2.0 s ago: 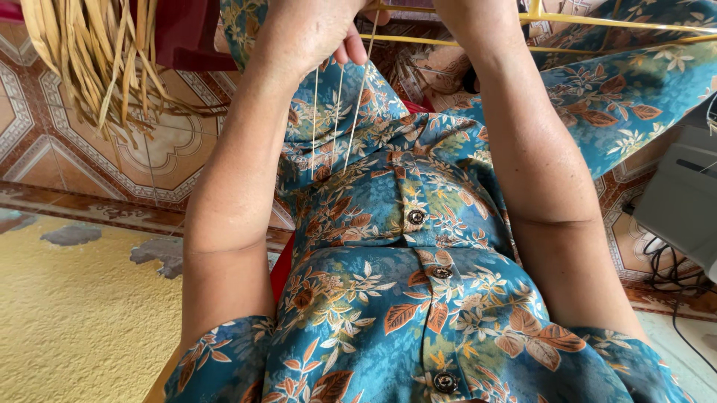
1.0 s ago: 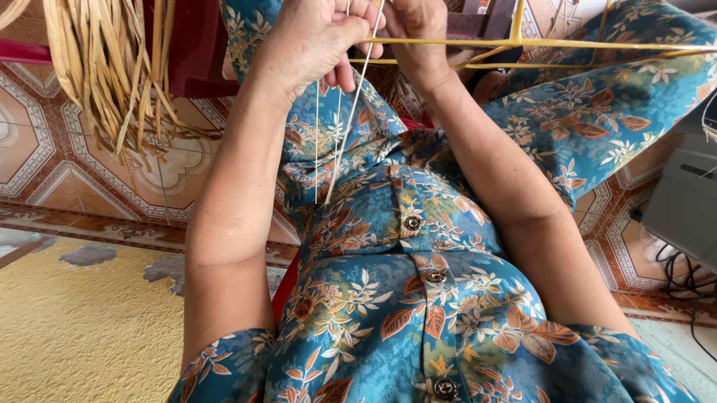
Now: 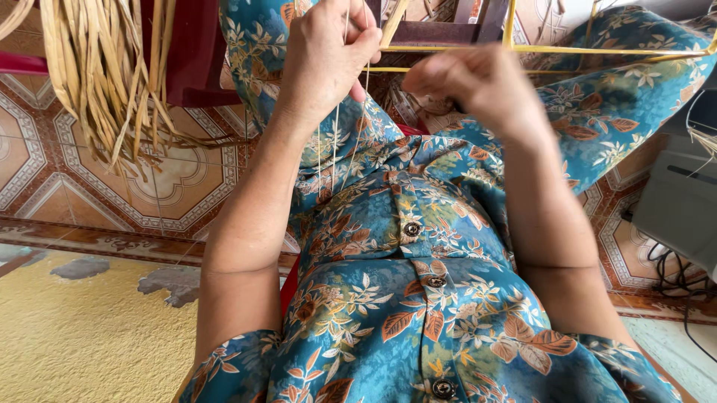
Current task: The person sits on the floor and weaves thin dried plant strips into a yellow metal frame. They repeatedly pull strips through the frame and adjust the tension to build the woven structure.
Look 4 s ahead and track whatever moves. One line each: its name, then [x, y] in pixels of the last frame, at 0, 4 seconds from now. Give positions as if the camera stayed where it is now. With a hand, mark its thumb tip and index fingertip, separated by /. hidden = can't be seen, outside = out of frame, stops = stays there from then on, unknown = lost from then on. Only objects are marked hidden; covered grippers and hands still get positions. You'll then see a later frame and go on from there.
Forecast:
yellow metal frame: [506, 48] [646, 41]
flat dried plant strip: [394, 22] outside
thin pale stick: [366, 84] [511, 7]
left hand: [377, 26]/[370, 35] [627, 378]/outside
right hand: [439, 51]/[422, 56] outside

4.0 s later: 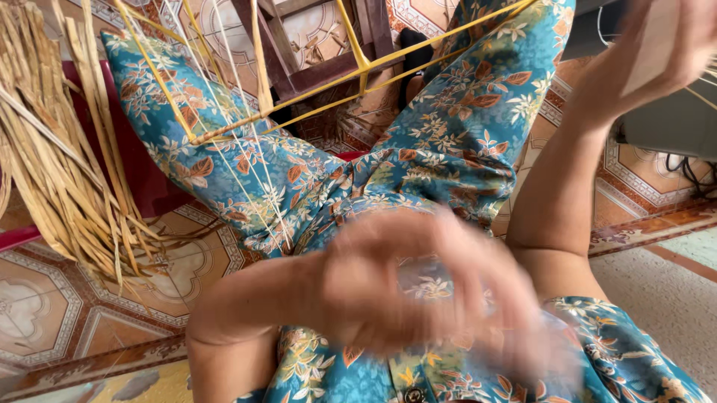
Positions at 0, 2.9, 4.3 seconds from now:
yellow metal frame: [363, 67] [394, 53] [361, 69]
flat dried plant strip: [261, 67] hidden [277, 82]
left hand: [486, 333]/[531, 238] [266, 85]/[280, 103] [281, 90]/[276, 99]

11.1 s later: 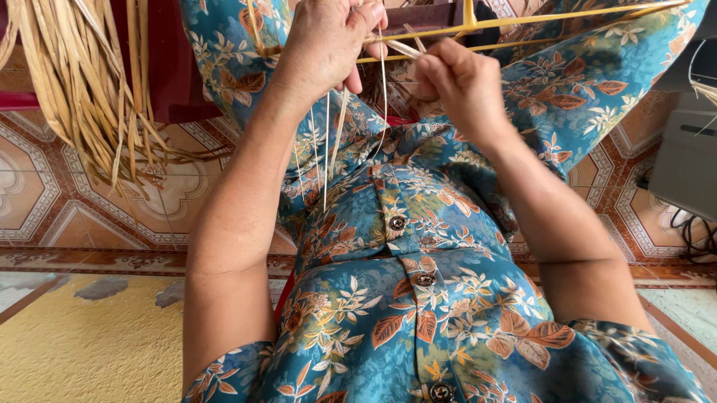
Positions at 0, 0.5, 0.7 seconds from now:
flat dried plant strip: [403, 48] [394, 6] [393, 7]
left hand: outside/[380, 19] [387, 12]/[380, 26] [383, 14]/[376, 36]
right hand: [422, 54]/[420, 67] outside [402, 59]/[405, 17]

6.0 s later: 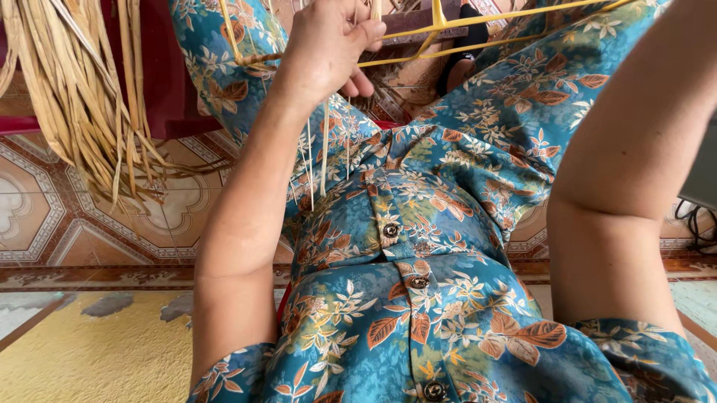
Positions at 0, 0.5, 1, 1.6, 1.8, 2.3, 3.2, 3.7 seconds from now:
yellow metal frame: [439, 25] [438, 23] [394, 47] [429, 33] [429, 30] [434, 26] [422, 31] [439, 26]
flat dried plant strip: [375, 11] hidden hidden hidden hidden hidden [387, 14] [391, 13]
thin pale stick: hidden [372, 69] [377, 87] [376, 89] [376, 87] [376, 86] [381, 89] [381, 91]
left hand: [378, 18]/[375, 21] [367, 6]/[375, 6] [368, 19]/[374, 41] [364, 12]/[371, 32] [365, 14]/[371, 31] [362, 19]/[373, 23] [381, 15]/[376, 23] [384, 12]/[376, 29]

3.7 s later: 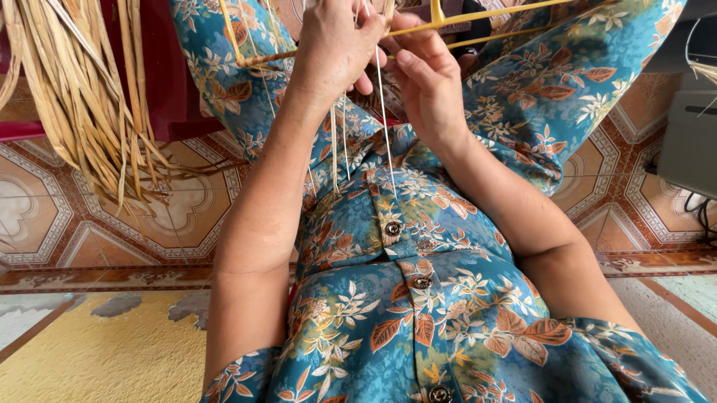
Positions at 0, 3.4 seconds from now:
flat dried plant strip: [389, 10] outside
left hand: [382, 10]/[374, 27] [387, 11]/outside

